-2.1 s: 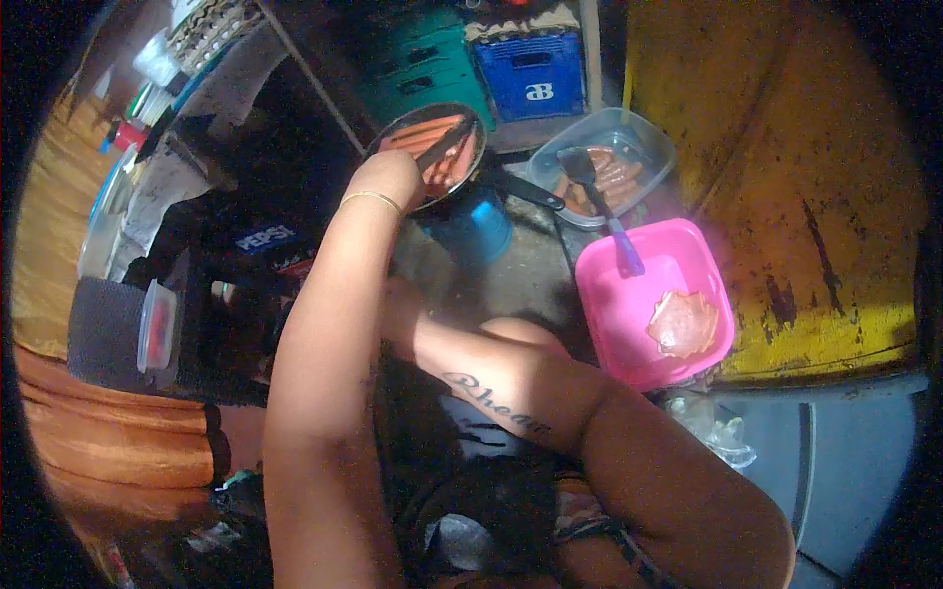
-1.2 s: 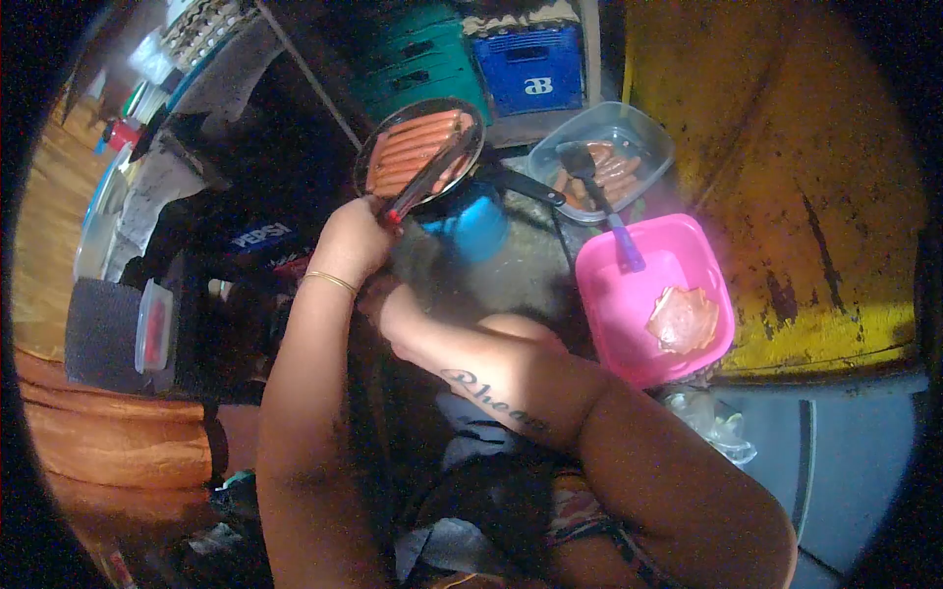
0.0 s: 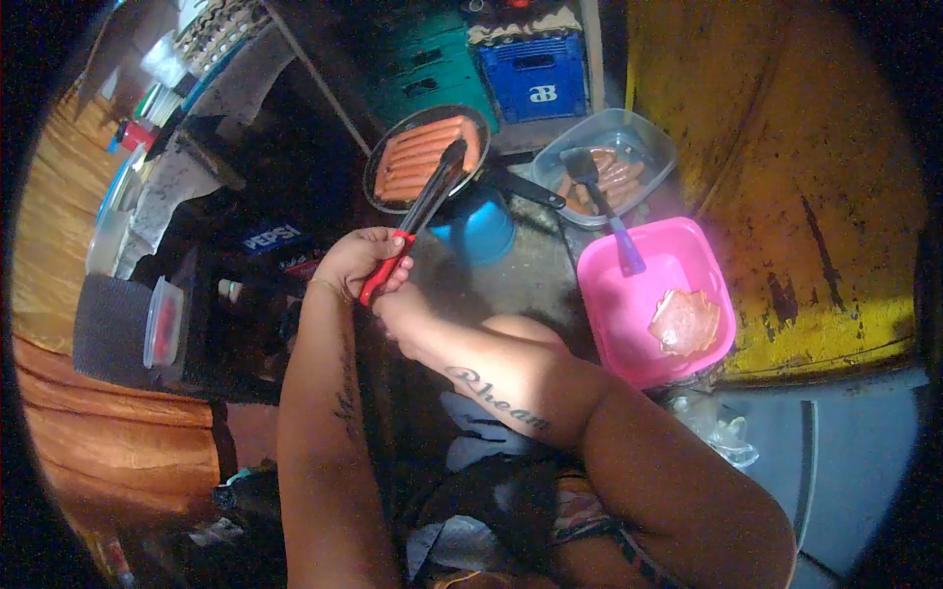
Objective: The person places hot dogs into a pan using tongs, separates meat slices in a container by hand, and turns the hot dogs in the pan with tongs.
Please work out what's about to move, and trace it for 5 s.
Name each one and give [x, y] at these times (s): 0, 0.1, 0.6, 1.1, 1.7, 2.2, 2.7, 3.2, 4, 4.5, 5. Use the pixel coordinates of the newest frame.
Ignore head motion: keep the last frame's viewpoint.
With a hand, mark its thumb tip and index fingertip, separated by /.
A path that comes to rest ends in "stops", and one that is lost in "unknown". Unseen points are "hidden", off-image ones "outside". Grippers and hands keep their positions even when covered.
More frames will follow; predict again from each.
metal tongs with red handles: [415, 219] [414, 220] [411, 194] [425, 199] [333, 237] [336, 229] [354, 214] [346, 226] [352, 214] [334, 222] [336, 220]
left hand: [401, 237]/[407, 242] [401, 234]/[406, 241] [393, 238]/[384, 237] [399, 248]/[394, 238] [305, 280]/[301, 266] [310, 258]/[313, 252] [322, 244]/[326, 238] [309, 254]/[312, 247] [321, 248]/[321, 240] [311, 259]/[308, 240] [313, 257]/[315, 254]
right hand: [373, 303]/[379, 291] [372, 303]/[377, 292] [376, 294]/[373, 293] [378, 285]/[363, 286] [367, 316]/[370, 307] [366, 322]/[365, 315] [368, 317]/[368, 311] [367, 315]/[367, 309] [370, 312]/[370, 306] [368, 315]/[369, 311] [362, 321]/[364, 315]

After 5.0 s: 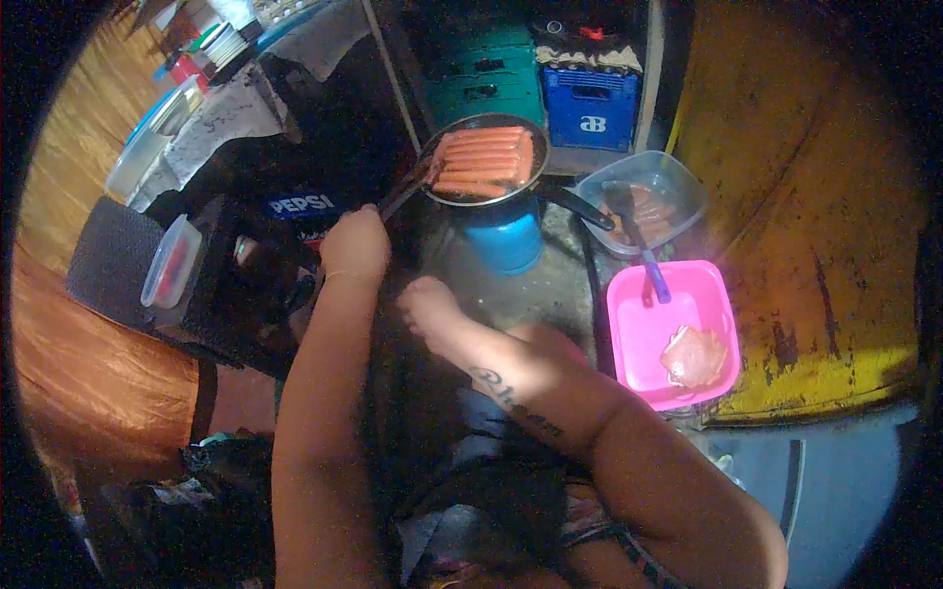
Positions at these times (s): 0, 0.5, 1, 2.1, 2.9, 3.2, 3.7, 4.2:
metal tongs with red handles: [398, 194] [427, 185] [411, 191] [420, 186] [419, 178] [420, 183] stops
left hand: [367, 225]/[368, 223] [406, 208]/[403, 211] [389, 220]/[382, 217] [395, 212]/[392, 212] [397, 208]/[394, 209] [395, 210]/[393, 210] [397, 213]/[395, 215] [401, 219]/[394, 216]
right hand: [400, 301]/[403, 295] [423, 289]/[417, 283] [407, 293]/[411, 289] [416, 294]/[416, 281] [417, 293]/[426, 274] [417, 294]/[414, 282] [418, 294]/[419, 280] [409, 293]/[410, 284]

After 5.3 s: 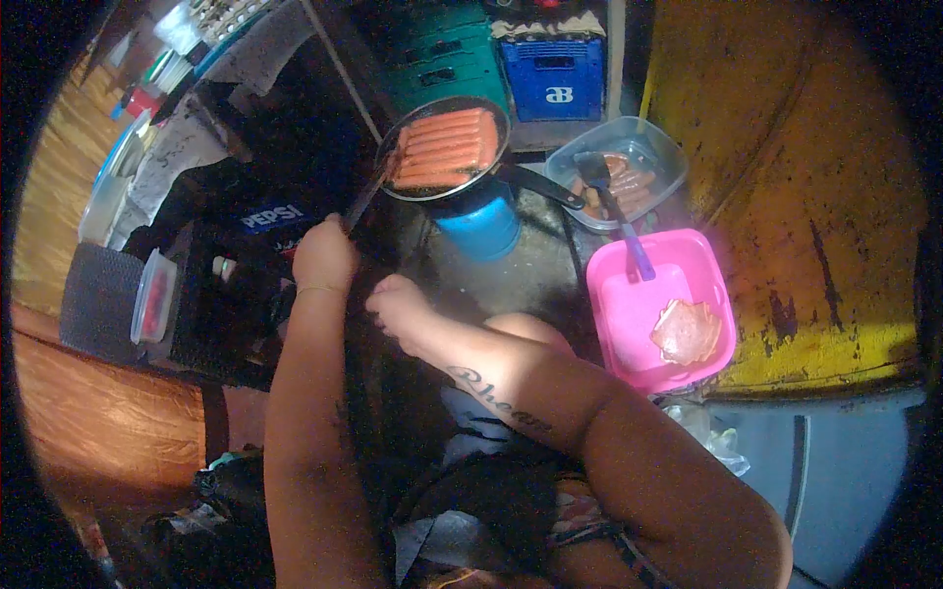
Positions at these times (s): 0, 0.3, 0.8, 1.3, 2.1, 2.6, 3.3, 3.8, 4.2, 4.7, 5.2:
metal tongs with red handles: [362, 199] [356, 200] [351, 194] [406, 210] [478, 40] [541, 131] [690, 324] [674, 303] [670, 306] [661, 329] [659, 301]
left hand: [336, 238]/[337, 232] [333, 247]/[330, 239] [338, 253]/[325, 233] [394, 292]/[365, 260] [291, 422]/[279, 408] [309, 430]/[298, 413] [322, 426]/[311, 403] [330, 439]/[315, 416] [330, 445]/[316, 423] [337, 443]/[324, 416] [344, 445]/[333, 420]
right hand: [367, 305]/[372, 296] [366, 304]/[373, 296] [366, 304]/[371, 295] [379, 238]/[375, 253] [414, 107]/[418, 55] [492, 191]/[499, 152] [705, 396]/[712, 353] [677, 375]/[706, 333] [649, 375]/[683, 327] [617, 350]/[640, 337] [318, 389]/[302, 361]

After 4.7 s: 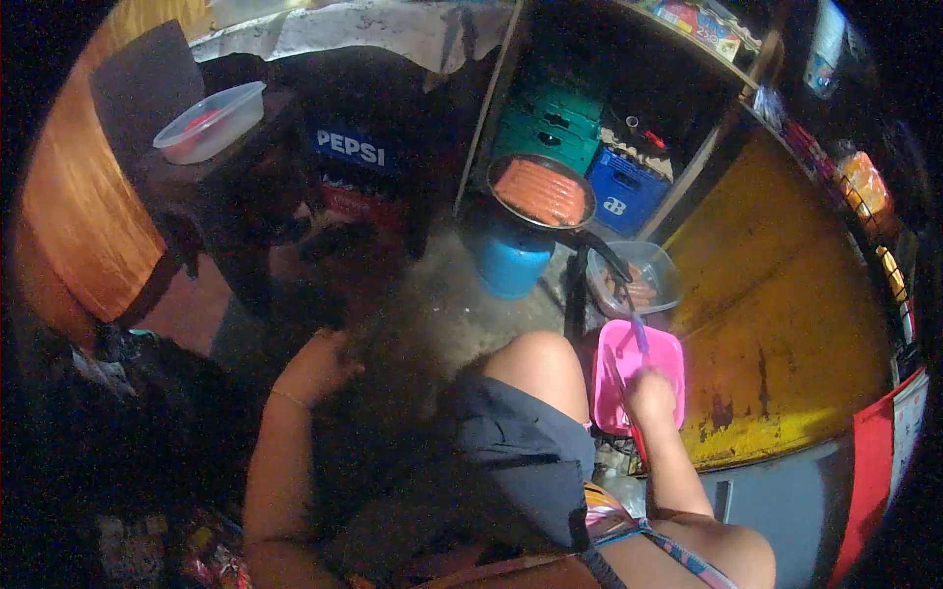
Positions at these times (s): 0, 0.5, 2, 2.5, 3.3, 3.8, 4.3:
metal tongs with red handles: [625, 401] [631, 379] stops
left hand: [357, 370]/[353, 338] [359, 376]/[354, 349] [362, 379]/[358, 346] [362, 378]/[356, 352] [377, 383]/[372, 357] [391, 384]/[392, 384] [398, 348]/[406, 354]
right hand: [623, 382]/[639, 380] [416, 299]/[414, 267] [427, 365]/[412, 340] [428, 368]/[413, 341] [430, 381]/[412, 353] [424, 356]/[417, 350] [410, 343]/[406, 345]

